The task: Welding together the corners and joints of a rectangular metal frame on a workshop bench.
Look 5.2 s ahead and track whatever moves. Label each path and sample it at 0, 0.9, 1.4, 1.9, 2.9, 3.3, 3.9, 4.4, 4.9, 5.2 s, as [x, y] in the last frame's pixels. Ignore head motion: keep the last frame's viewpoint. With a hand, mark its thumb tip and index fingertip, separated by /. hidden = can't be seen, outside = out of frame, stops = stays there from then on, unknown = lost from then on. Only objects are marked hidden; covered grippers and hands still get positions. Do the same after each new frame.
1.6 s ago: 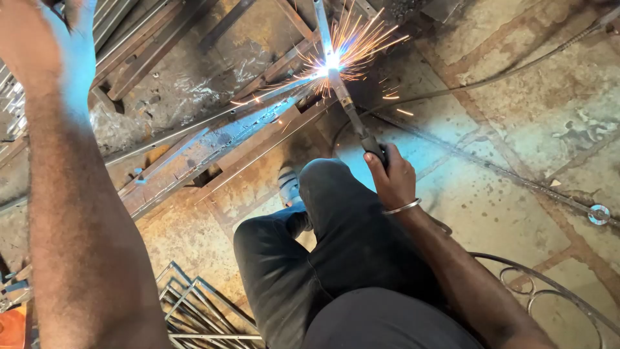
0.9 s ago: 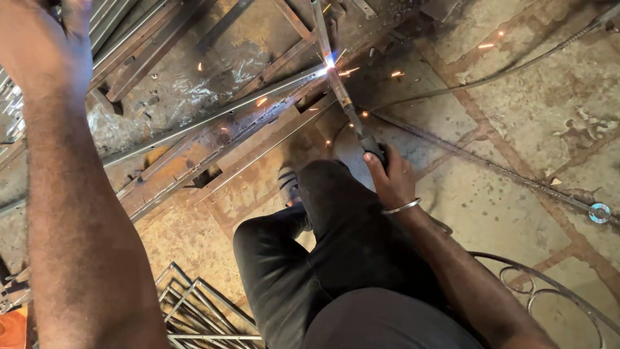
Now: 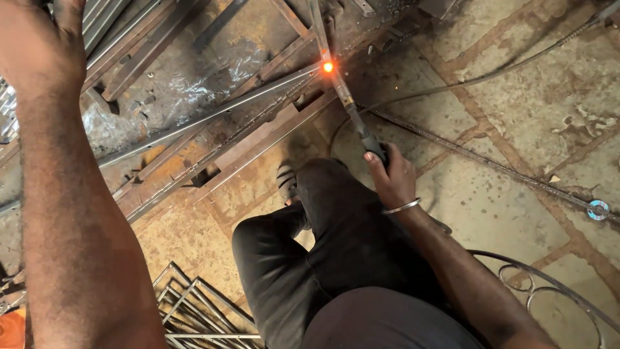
MIG welding torch: [366, 139] [369, 137] [385, 118] [367, 74] [353, 64] [352, 63] [352, 64] [347, 67] stops
rectangular metal frame: hidden [176, 77] [117, 90] [106, 103] [96, 103] [94, 103] [95, 105] [91, 104] stops
right hand: [368, 152]/[377, 147] [371, 152]/[380, 144] [390, 136]/[382, 142] [374, 101]/[363, 109] [360, 90]/[348, 98] [357, 89]/[345, 85] [359, 89]/[348, 100] [355, 95]/[346, 105] stops

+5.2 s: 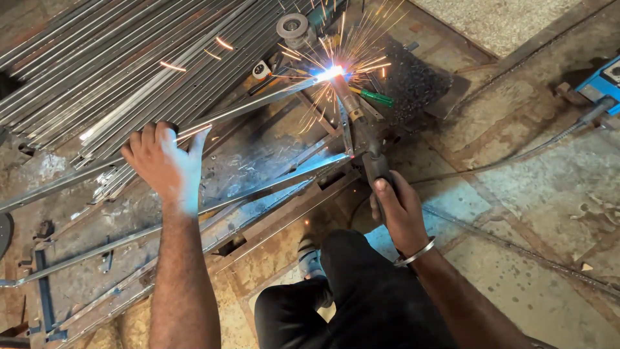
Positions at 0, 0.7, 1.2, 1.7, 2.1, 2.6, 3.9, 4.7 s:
MIG welding torch: [374, 158] [372, 162] [392, 165] [419, 194] [442, 197] [430, 218] [424, 223] [425, 224]
rectangular metal frame: [180, 172] [181, 173] [182, 176] [183, 180] [168, 161] [185, 193] [198, 204] [197, 205]
left hand: [207, 131]/[172, 138] [208, 134]/[175, 139] [208, 136]/[177, 146] [208, 152]/[179, 161] [198, 136]/[160, 141] [217, 191]/[196, 197] [211, 212]/[208, 228] [210, 217]/[205, 231]
right hand: [380, 179]/[372, 188] [379, 182]/[369, 188] [395, 187]/[385, 179] [420, 207]/[414, 213] [445, 214]/[438, 220] [442, 232]/[432, 242] [440, 233]/[430, 250] [439, 235]/[427, 250]

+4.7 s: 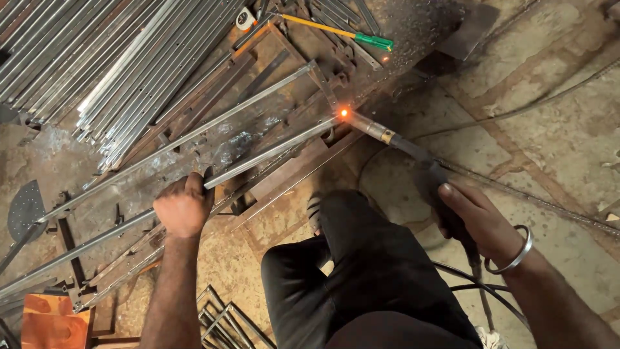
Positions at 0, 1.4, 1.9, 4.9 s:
MIG welding torch: [428, 174] [429, 174] [441, 178] [429, 168]
rectangular metal frame: [182, 170] [183, 170] [163, 159] hidden
left hand: [200, 181]/[196, 196] [211, 184]/[196, 198] [187, 162]/[161, 169] unknown
right hand: [444, 186]/[430, 201] [444, 185]/[429, 199] [457, 188]/[441, 194] [438, 176]/[436, 188]

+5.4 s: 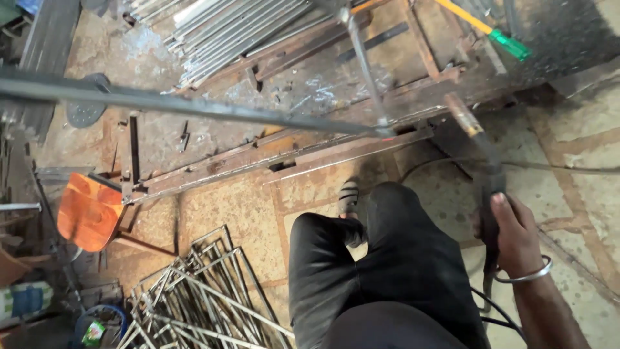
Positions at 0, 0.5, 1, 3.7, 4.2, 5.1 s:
MIG welding torch: [490, 179] [515, 194] [445, 206] [499, 208] [503, 216] [471, 223]
rectangular metal frame: hidden hidden [294, 129] hidden [203, 72] [239, 78]
right hand: [497, 194]/[478, 201] [521, 205]/[502, 213] [452, 209]/[445, 215] [509, 226]/[495, 234] [509, 236]/[497, 243] [477, 242]/[472, 252]

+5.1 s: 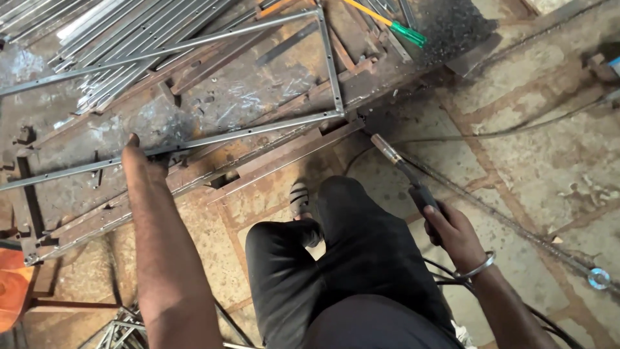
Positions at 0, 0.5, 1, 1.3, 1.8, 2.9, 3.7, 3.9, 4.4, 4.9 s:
MIG welding torch: [418, 192] [409, 170] [393, 166] [391, 165] [388, 168] stops
rectangular metal frame: [160, 99] [196, 86] stops
left hand: [131, 136]/[143, 133] [287, 140]/[271, 129] [374, 141]/[330, 141] [373, 139]/[334, 147] [370, 140]/[333, 149] stops
right hand: [428, 208]/[425, 218] [413, 182]/[407, 187] [398, 176]/[397, 178] [396, 175]/[393, 174] [392, 177]/[392, 178] [391, 176]/[386, 176] stops

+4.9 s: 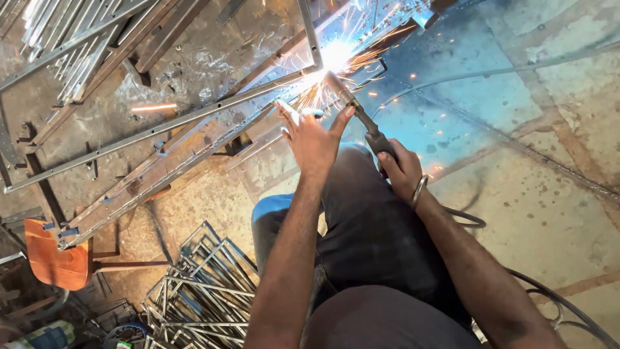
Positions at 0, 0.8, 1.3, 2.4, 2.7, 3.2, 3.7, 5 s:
MIG welding torch: [376, 139] [400, 147] [374, 130] [414, 155] [424, 165] [383, 121] [361, 106] [364, 103]
rectangular metal frame: [155, 71] [104, 94] [69, 96] [125, 86] [119, 81] [97, 43] [107, 43] [120, 36]
left hand: [352, 112]/[315, 121] [141, 121]/[146, 121] [125, 126]/[130, 129] [161, 21]/[132, 6] [122, 17]/[104, 20] [48, 2]/[29, 4] outside outside
right hand: [381, 152]/[377, 151] [404, 164]/[406, 162] [378, 149]/[388, 159] [418, 173]/[418, 177] [428, 180]/[428, 186] [387, 140]/[397, 137] [360, 121]/[378, 115] [361, 122]/[380, 118]

